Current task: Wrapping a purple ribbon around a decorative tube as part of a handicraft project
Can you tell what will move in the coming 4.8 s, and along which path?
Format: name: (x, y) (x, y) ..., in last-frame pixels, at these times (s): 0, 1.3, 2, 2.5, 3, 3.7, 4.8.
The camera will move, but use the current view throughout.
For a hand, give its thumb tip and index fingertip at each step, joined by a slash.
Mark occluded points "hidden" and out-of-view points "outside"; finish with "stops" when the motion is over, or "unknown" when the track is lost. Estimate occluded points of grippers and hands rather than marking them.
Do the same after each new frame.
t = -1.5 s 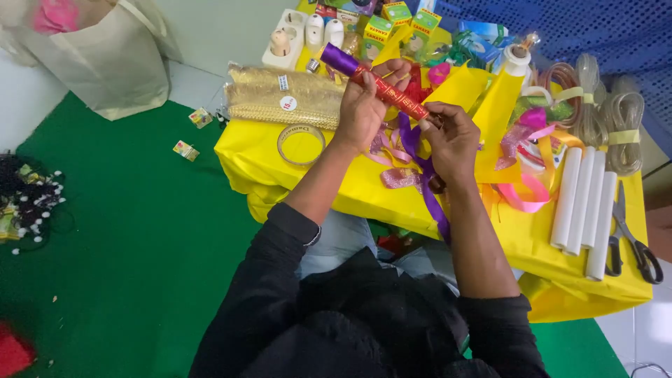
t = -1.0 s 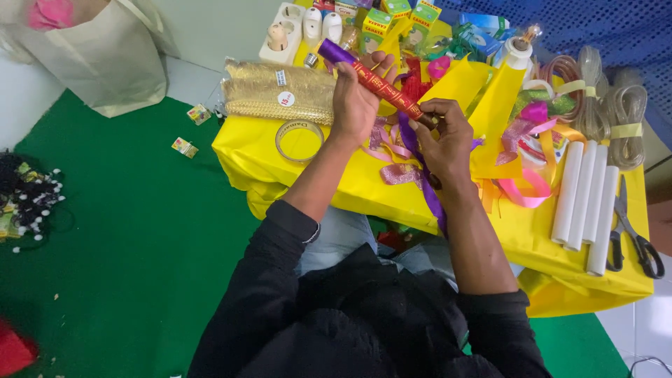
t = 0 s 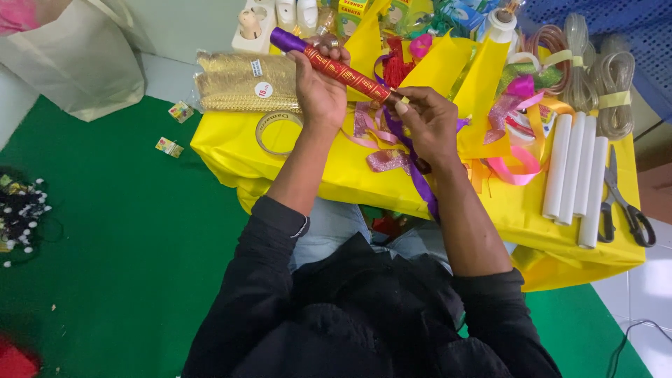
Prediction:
red and gold decorative tube: (338, 70) (341, 68) (351, 68) (364, 64) (383, 93) (367, 86) (379, 99)
purple satin ribbon: (394, 126) (394, 126) (394, 126) (394, 126) (394, 122) (389, 91) (364, 79)
left hand: (294, 51)/(317, 46) (307, 46)/(323, 36) (346, 37)/(369, 29) (339, 38)/(360, 27) (343, 67)/(350, 45) (367, 90)/(354, 72) (346, 81)/(338, 68)
right hand: (400, 101)/(397, 89) (382, 115)/(381, 100) (404, 103)/(381, 94) (384, 114)/(380, 95) (401, 129)/(414, 112) (358, 89)/(366, 73) (383, 66)/(383, 58)

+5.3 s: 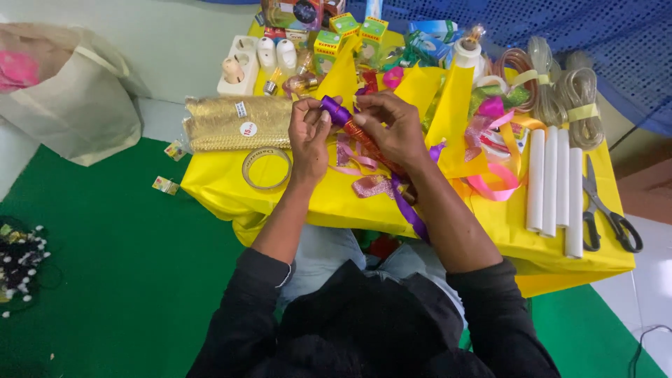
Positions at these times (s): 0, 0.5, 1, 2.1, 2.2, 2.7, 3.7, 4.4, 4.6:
left hand: (326, 114)/(320, 104) (316, 113)/(321, 106) (327, 113)/(318, 102) (326, 111)/(326, 102) (322, 110)/(326, 101) (341, 122)/(328, 101) (325, 116)/(325, 97) stops
right hand: (355, 117)/(356, 97) (348, 130)/(355, 93) (345, 130)/(352, 97) (350, 127)/(355, 97) (351, 128)/(356, 97) (350, 128)/(354, 98) (346, 130)/(351, 99) (355, 124)/(355, 98) (360, 118)/(355, 101)

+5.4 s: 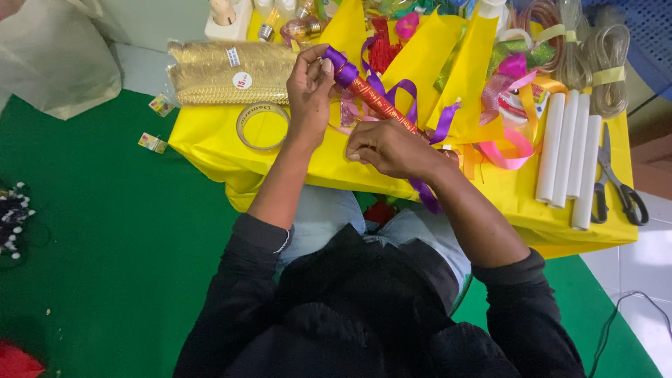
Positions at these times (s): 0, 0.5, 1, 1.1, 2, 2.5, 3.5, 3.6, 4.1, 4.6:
red and gold decorative tube: (377, 101) (376, 101) (376, 102) (377, 100) (375, 101) (360, 92) (366, 74) (364, 75) (365, 74) (371, 70)
purple satin ribbon: (401, 88) (401, 88) (401, 88) (401, 86) (401, 88) (344, 74) (349, 60) (348, 61) (347, 61) (345, 71)
left hand: (330, 63)/(329, 50) (330, 63)/(328, 49) (331, 64)/(329, 51) (329, 63)/(329, 49) (330, 64)/(329, 50) (325, 63)/(324, 44) (347, 74)/(328, 65) (350, 75)/(326, 63) (343, 72)/(328, 66) (338, 82)/(331, 70)
right hand: (350, 152)/(350, 160) (347, 169)/(343, 169) (348, 158)/(345, 161) (349, 154)/(345, 158) (348, 143)/(343, 144) (357, 102)/(357, 80) (371, 86)/(364, 58) (372, 85)/(361, 60) (372, 85)/(364, 56) (376, 83)/(373, 51)

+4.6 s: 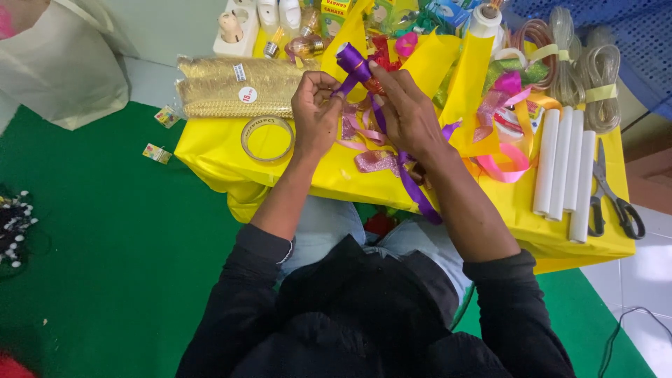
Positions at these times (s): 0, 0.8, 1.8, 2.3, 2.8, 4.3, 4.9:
red and gold decorative tube: (373, 85) (365, 94) (373, 92) (364, 87) (367, 88) (362, 97) (363, 99)
left hand: (340, 95)/(334, 84) (343, 84)/(340, 77) (336, 83)/(339, 78) (341, 85)/(344, 89) (335, 87)/(340, 91) (335, 86)/(336, 98) (340, 86)/(337, 64)
right hand: (377, 97)/(375, 67) (373, 102)/(365, 78) (378, 100)/(371, 73) (379, 103)/(364, 81) (383, 100)/(370, 73) (352, 99)/(355, 97) (358, 101)/(361, 98)

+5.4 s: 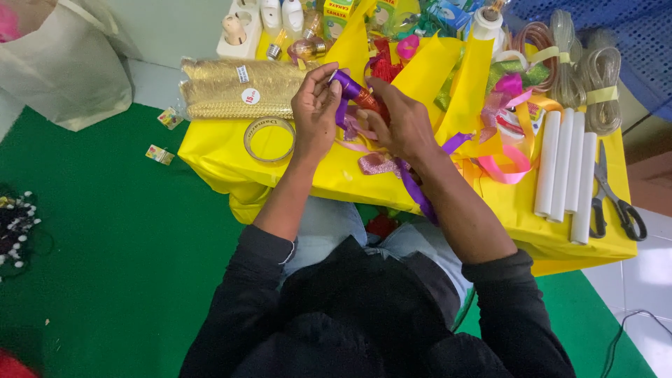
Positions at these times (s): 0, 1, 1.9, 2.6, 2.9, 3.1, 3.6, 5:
red and gold decorative tube: (368, 101) (363, 97) (362, 96) (362, 100) (368, 101) (368, 99) (369, 101) (376, 90)
purple satin ribbon: (342, 108) (350, 98) (356, 102) (355, 94) (358, 91) (386, 127) (389, 131) (352, 114)
left hand: (339, 84)/(336, 66) (340, 87)/(338, 70) (346, 88)/(342, 76) (347, 87)/(344, 75) (348, 88)/(344, 77) (348, 87)/(345, 73) (358, 100)/(345, 74) (366, 90)/(351, 67)
right hand: (364, 109)/(369, 80) (365, 102)/(365, 81) (368, 98)/(367, 94) (359, 91)/(361, 90) (372, 73)/(367, 72) (366, 72)/(365, 74) (363, 83)/(361, 81) (371, 101)/(364, 80)

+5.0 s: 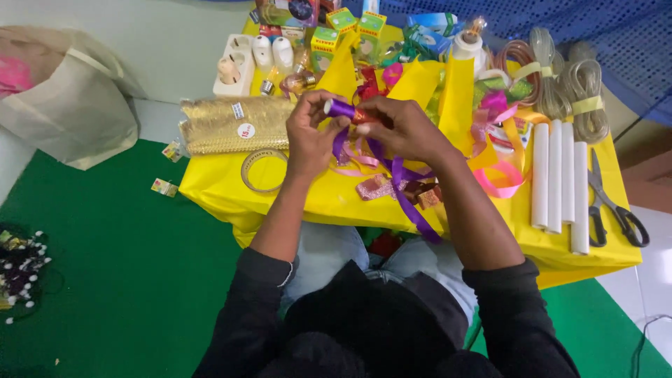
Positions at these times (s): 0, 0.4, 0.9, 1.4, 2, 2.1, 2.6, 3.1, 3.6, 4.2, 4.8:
red and gold decorative tube: (363, 118) (366, 103) (360, 106) (354, 105) (364, 112) (364, 111) (361, 114) (355, 117) (355, 122) (348, 120) (358, 125)
purple satin ribbon: (342, 142) (346, 125) (349, 103) (356, 89) (353, 102) (351, 102) (349, 106) (342, 110) (338, 114) (338, 114) (333, 119)
left hand: (353, 119)/(338, 98) (345, 95)/(330, 84) (344, 98)/(331, 89) (340, 100)/(331, 84) (336, 113)/(332, 94) (336, 112)/(328, 88) (333, 112)/(325, 91) (326, 110)/(324, 90) (326, 111)/(327, 92) (326, 113)/(326, 95) (313, 109)/(326, 96)
right hand: (359, 128)/(351, 108) (361, 110)/(359, 86) (351, 112)/(349, 111) (355, 103)/(360, 101) (347, 110)/(354, 109) (347, 111)/(354, 111) (350, 108)/(350, 105) (347, 115)/(346, 113) (348, 126)/(347, 112) stops

